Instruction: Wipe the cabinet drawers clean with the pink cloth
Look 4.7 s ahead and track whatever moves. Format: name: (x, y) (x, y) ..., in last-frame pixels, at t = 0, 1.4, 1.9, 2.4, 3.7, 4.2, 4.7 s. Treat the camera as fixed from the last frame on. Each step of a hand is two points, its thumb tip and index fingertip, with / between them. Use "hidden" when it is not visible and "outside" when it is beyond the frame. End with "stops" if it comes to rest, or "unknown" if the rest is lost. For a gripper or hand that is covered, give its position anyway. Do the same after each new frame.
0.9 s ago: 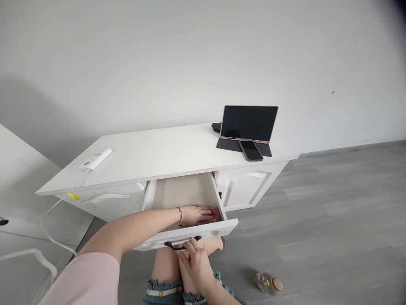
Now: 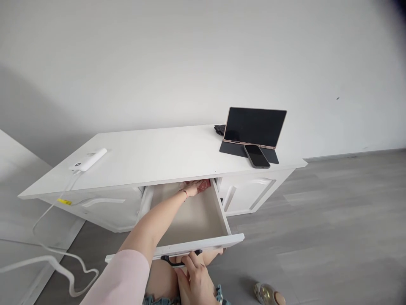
pink cloth: hidden (186, 206) (184, 188) (180, 204) hidden (165, 206) hidden

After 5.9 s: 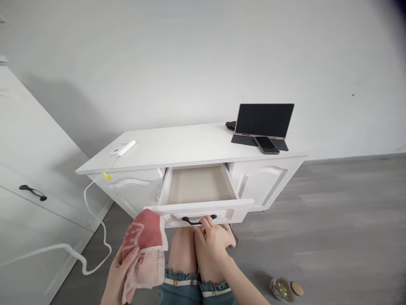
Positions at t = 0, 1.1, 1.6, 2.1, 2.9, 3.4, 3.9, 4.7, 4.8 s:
pink cloth: (146, 248) (192, 206) (248, 207) (211, 211) (156, 222) (180, 228) (195, 226) (223, 222) (214, 222)
left hand: (138, 248)/(135, 240) (198, 226)/(199, 206) (240, 228)/(258, 219) (208, 230)/(218, 221) (159, 240)/(167, 226) (187, 231)/(177, 224) unknown

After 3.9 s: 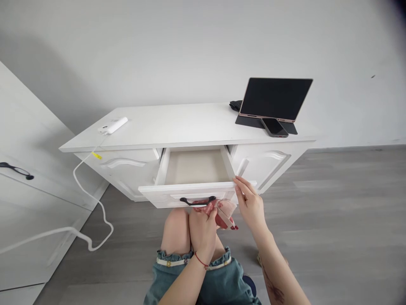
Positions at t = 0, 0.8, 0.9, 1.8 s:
pink cloth: (192, 208) (223, 205) (213, 205) (147, 218)
right hand: (237, 187)/(231, 180) (247, 186)/(241, 179) (247, 186)/(241, 179) (217, 207)/(212, 198)

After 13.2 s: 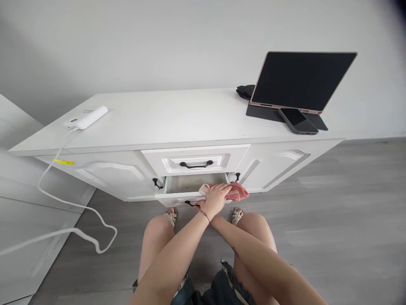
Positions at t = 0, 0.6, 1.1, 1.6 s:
pink cloth: (231, 191) (177, 197) (156, 211) (166, 211)
left hand: (226, 196)/(234, 187) (174, 201)/(179, 192) (156, 206)/(154, 204) (165, 205)/(165, 201)
right hand: (212, 191)/(210, 182) (196, 210)/(197, 214) (197, 211)/(198, 215) (196, 209)/(198, 211)

